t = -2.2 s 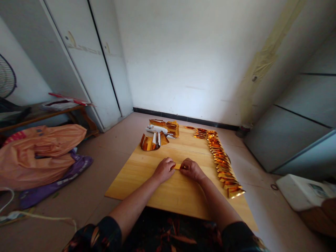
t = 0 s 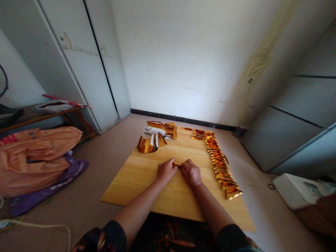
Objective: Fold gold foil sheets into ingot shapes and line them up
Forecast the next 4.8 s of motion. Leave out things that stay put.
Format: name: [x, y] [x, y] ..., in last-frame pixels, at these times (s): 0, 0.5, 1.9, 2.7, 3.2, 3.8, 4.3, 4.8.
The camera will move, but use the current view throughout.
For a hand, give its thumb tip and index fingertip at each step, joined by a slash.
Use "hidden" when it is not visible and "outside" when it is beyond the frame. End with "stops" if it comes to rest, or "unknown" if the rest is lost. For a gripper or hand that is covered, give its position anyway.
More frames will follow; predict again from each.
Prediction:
folded gold foil ingot: [177, 165] [195, 145] [197, 138] stops
left hand: [176, 166]/[175, 159] [174, 168]/[176, 159] [173, 170]/[177, 165] [173, 170]/[177, 165] [173, 170]/[177, 166] [173, 170]/[177, 166] [150, 146]/[149, 146] [151, 145]/[151, 149]
right hand: [183, 165]/[181, 169] [201, 146]/[200, 149] [200, 140]/[200, 142] [199, 142]/[199, 142] [194, 143]/[196, 145] [191, 146]/[195, 147] [180, 164]/[181, 165] [181, 164]/[182, 166]

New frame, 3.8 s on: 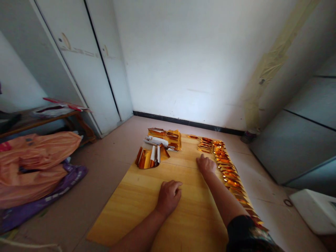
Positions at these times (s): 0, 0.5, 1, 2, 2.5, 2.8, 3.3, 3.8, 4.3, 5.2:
gold foil sheet with white back: [153, 153] [153, 154] [152, 154] [189, 184] [189, 178] [182, 186] [188, 197] [186, 197] [187, 205] [187, 204]
left hand: [178, 190]/[183, 186] [151, 160]/[150, 159] [153, 158]/[152, 163] [184, 193]/[185, 190] [184, 184]/[180, 181] [181, 195]/[178, 186] [176, 203]/[181, 191] [178, 208]/[189, 193] [177, 207]/[186, 191] [175, 213]/[186, 210]
right hand: [198, 158]/[202, 159] [186, 183]/[187, 183] [187, 183]/[187, 184] [200, 186]/[205, 173] [199, 180]/[186, 181] [191, 183]/[193, 171] [191, 184]/[186, 170] [193, 190]/[188, 177] [191, 195]/[186, 189] [192, 194]/[186, 187]

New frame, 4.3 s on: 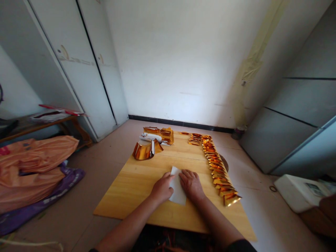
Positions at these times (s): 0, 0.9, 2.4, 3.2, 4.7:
gold foil sheet with white back: [178, 186] [178, 185] [177, 175] stops
left hand: [169, 189]/[177, 176] [168, 193]/[177, 190] [173, 177]/[175, 177] [172, 177]/[173, 177] [170, 180]/[175, 176]
right hand: [181, 179]/[178, 175] [182, 179]/[178, 174] [183, 169]/[184, 170] [183, 168]/[184, 169] [174, 180]/[180, 177]

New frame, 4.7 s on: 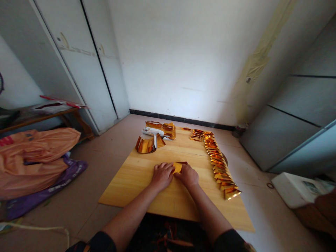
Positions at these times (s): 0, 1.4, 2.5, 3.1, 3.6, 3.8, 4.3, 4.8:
left hand: [171, 174]/[176, 170] [175, 175]/[175, 169] [173, 163]/[170, 165] [173, 162]/[171, 164] [174, 162]/[172, 162] [174, 162]/[172, 162] [175, 164]/[175, 168] [177, 166]/[175, 164]
right hand: [176, 173]/[181, 171] [187, 175]/[183, 172] [187, 163]/[187, 159] [186, 164]/[185, 164] [186, 165]/[186, 165] [186, 165]/[186, 165] [187, 164]/[186, 164] [184, 164]/[183, 165]

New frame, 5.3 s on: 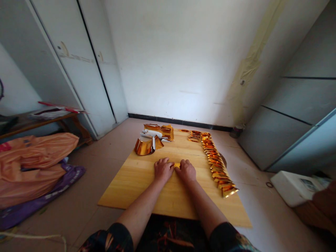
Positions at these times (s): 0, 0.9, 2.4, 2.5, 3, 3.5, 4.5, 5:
right hand: [177, 167]/[181, 166] [185, 168]/[182, 167] [187, 169]/[184, 168] [187, 169]/[184, 167] [186, 169]/[182, 167] [181, 175]/[177, 173] [183, 166]/[183, 169] [183, 165]/[185, 166]

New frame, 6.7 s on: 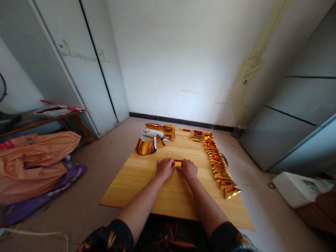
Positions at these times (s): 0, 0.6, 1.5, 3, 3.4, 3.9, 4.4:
left hand: [174, 166]/[174, 165] [170, 166]/[174, 165] [173, 169]/[174, 166] [171, 171]/[175, 165] [170, 174]/[175, 173] [172, 180]/[176, 176] [174, 174]/[174, 176]
right hand: [178, 167]/[182, 166] [189, 167]/[185, 167] [188, 166]/[187, 161] [187, 170]/[184, 171] [190, 170]/[184, 171] [189, 173]/[185, 172] [185, 167]/[181, 162]

